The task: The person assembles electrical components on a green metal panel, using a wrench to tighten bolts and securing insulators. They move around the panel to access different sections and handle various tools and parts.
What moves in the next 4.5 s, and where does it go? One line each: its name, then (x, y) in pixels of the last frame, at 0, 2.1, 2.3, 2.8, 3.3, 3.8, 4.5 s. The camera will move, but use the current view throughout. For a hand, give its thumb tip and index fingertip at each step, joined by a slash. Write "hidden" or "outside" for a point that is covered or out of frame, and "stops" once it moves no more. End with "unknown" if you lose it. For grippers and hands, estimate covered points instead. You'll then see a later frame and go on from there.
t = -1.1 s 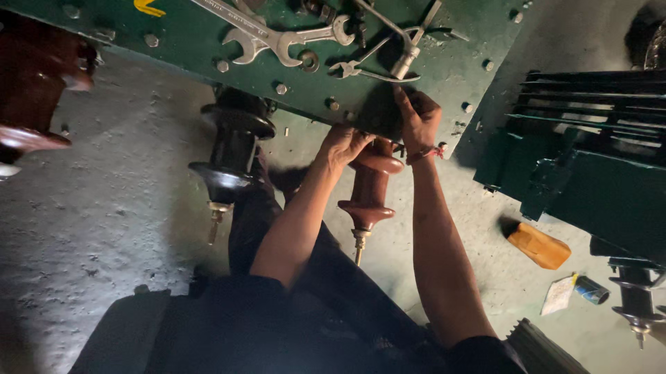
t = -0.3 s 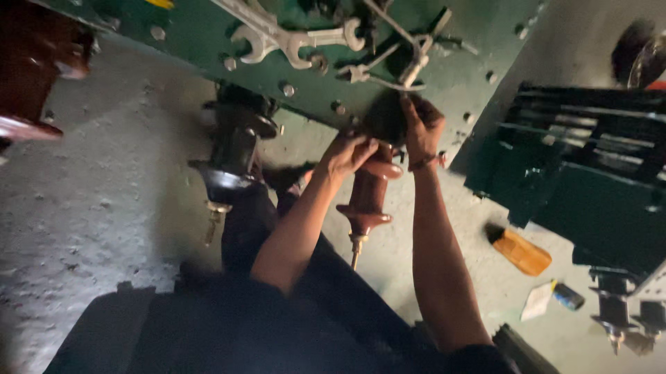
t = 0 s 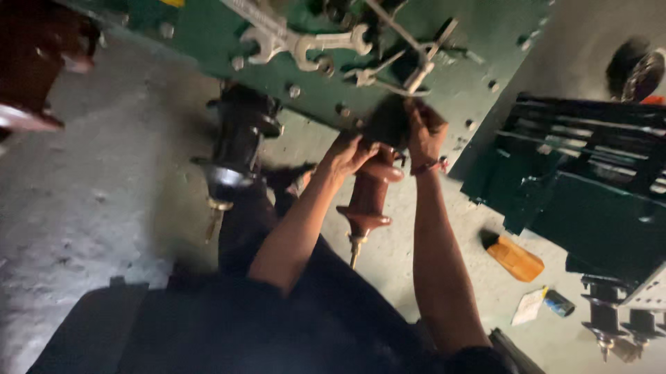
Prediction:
left hand: (372, 129)/(372, 128) (351, 120)/(353, 106) (345, 121)/(346, 111) (343, 181)/(346, 168) (340, 176)/(342, 166) (327, 115)/(329, 106) (334, 111)/(341, 105)

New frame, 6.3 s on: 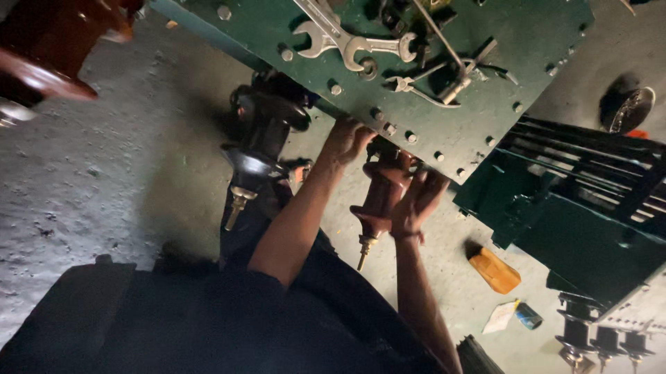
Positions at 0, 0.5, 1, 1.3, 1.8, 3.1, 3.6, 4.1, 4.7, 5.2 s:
left hand: (365, 113)/(369, 108) (370, 116)/(379, 110) (372, 108)/(377, 105) (375, 110)/(376, 110) (381, 101)/(383, 107) (343, 76)/(346, 75) (350, 60)/(352, 55) (353, 66)/(347, 55) (357, 70)/(358, 56) (377, 130)/(383, 129)
right hand: (419, 171)/(421, 168) (380, 58)/(391, 49) (386, 52)/(394, 46) (387, 50)/(397, 42) (391, 44)/(401, 39) (398, 35)/(408, 29) (398, 31)/(410, 25) (422, 136)/(426, 132) (416, 150)/(421, 146) (384, 146)/(389, 140)

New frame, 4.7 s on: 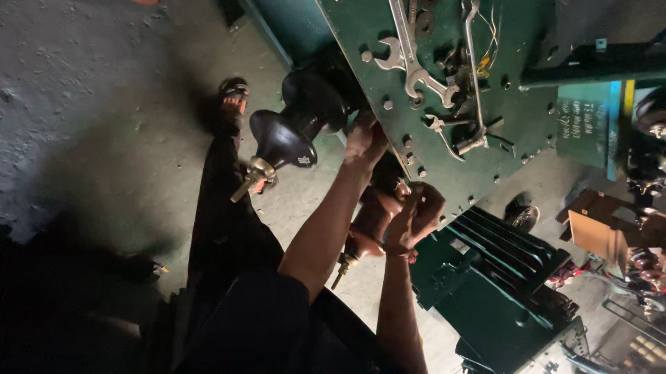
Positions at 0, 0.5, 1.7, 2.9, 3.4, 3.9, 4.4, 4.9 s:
small steel hex nut: hidden hidden hidden hidden hidden (382, 181) (404, 232) hidden
left hand: (378, 106)/(382, 96) (375, 164)/(378, 165) (375, 104)/(377, 94) (344, 109)/(351, 104) (343, 119)/(348, 115) (375, 188)/(383, 165) (397, 238)/(413, 221) (448, 139)/(453, 134)
right hand: (419, 188)/(421, 187) (388, 177)/(394, 174) (393, 108)/(403, 108) (355, 212)/(364, 206) (358, 212)/(365, 208) (353, 209)/(358, 208) (344, 203)/(351, 201) (346, 204)/(352, 208)

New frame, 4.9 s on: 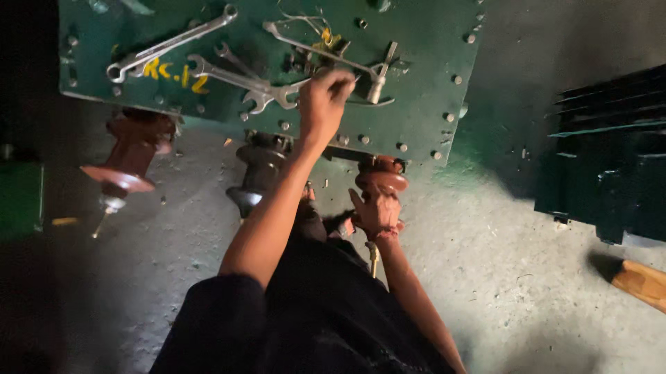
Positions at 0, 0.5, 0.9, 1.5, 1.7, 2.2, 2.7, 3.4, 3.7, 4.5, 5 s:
dark metal hex nut: (362, 24) (399, 59) (436, 94) (610, 203) (604, 163) hidden hidden hidden hidden hidden hidden
left hand: (352, 85)/(350, 80) (380, 19)/(380, 16) (425, 100)/(431, 85) (588, 202)/(611, 193) (584, 162)/(599, 151) (636, 31)/(637, 31) outside outside outside outside outside
right hand: (352, 192)/(364, 190) (355, 191)/(368, 188) (361, 196)/(371, 185) (594, 203)/(595, 199) (614, 168)/(618, 166) outside outside outside outside outside outside

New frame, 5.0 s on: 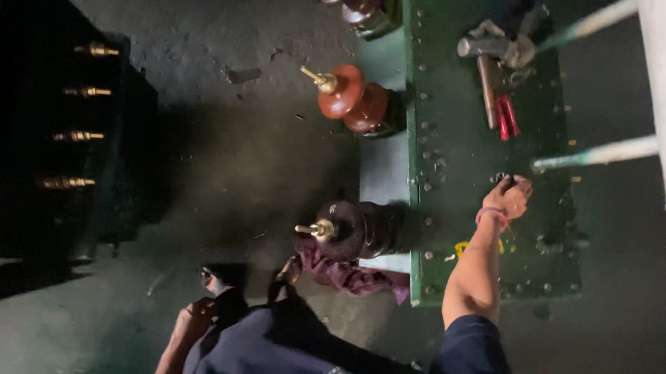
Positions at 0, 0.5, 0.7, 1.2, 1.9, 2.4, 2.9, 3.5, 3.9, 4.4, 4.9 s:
left hand: (213, 305)/(221, 295) (225, 351)/(234, 335) (250, 326)/(252, 313) (187, 341)/(188, 330) (76, 340)/(79, 335) outside outside outside outside outside outside
right hand: (508, 175)/(516, 179) (523, 196)/(537, 210) (417, 223)/(431, 229) (183, 308)/(193, 297) (75, 285)/(88, 271) outside outside outside outside outside outside

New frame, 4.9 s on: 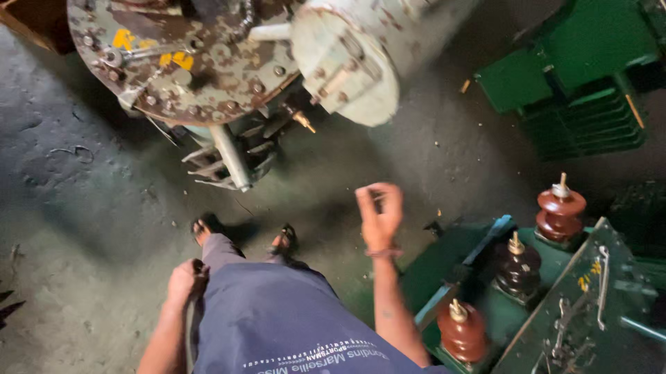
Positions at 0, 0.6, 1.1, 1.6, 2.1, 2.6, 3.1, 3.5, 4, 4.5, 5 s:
left hand: (210, 263)/(203, 263) (170, 210)/(167, 211) (165, 203)/(165, 204) (159, 214)/(157, 215) (156, 218)/(152, 219) (166, 220)/(164, 219) (169, 225)/(168, 225) (153, 187)/(151, 180) (166, 91)/(164, 82) (214, 109)/(216, 105) (255, 73)/(266, 79)
right hand: (362, 195)/(370, 194) (392, 74)/(419, 83) (459, 119)/(484, 130) (492, 137)/(518, 150) (410, 75)/(434, 91) (459, 102)/(483, 123) (419, 70)/(465, 82) (389, 60)/(419, 77) (240, 111)/(258, 105) (236, 84)/(239, 92) (265, 93)/(258, 115)

